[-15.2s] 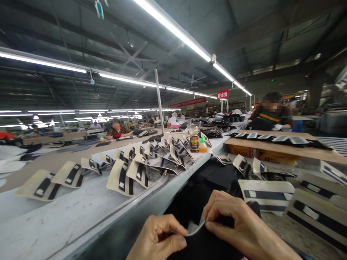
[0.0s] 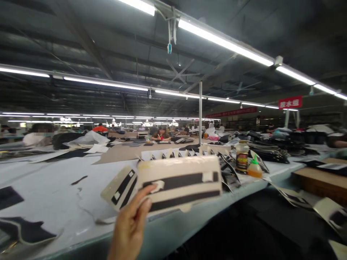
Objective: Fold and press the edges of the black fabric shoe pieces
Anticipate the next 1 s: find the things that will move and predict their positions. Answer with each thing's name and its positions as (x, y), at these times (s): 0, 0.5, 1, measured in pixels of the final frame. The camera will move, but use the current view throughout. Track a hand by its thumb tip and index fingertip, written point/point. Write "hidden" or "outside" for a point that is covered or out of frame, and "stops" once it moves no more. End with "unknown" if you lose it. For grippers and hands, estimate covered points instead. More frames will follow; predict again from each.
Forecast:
cream panel with black stripes: (180, 183) outside outside
left hand: (152, 200)/(155, 190) (219, 255)/(226, 242) (226, 248)/(235, 242)

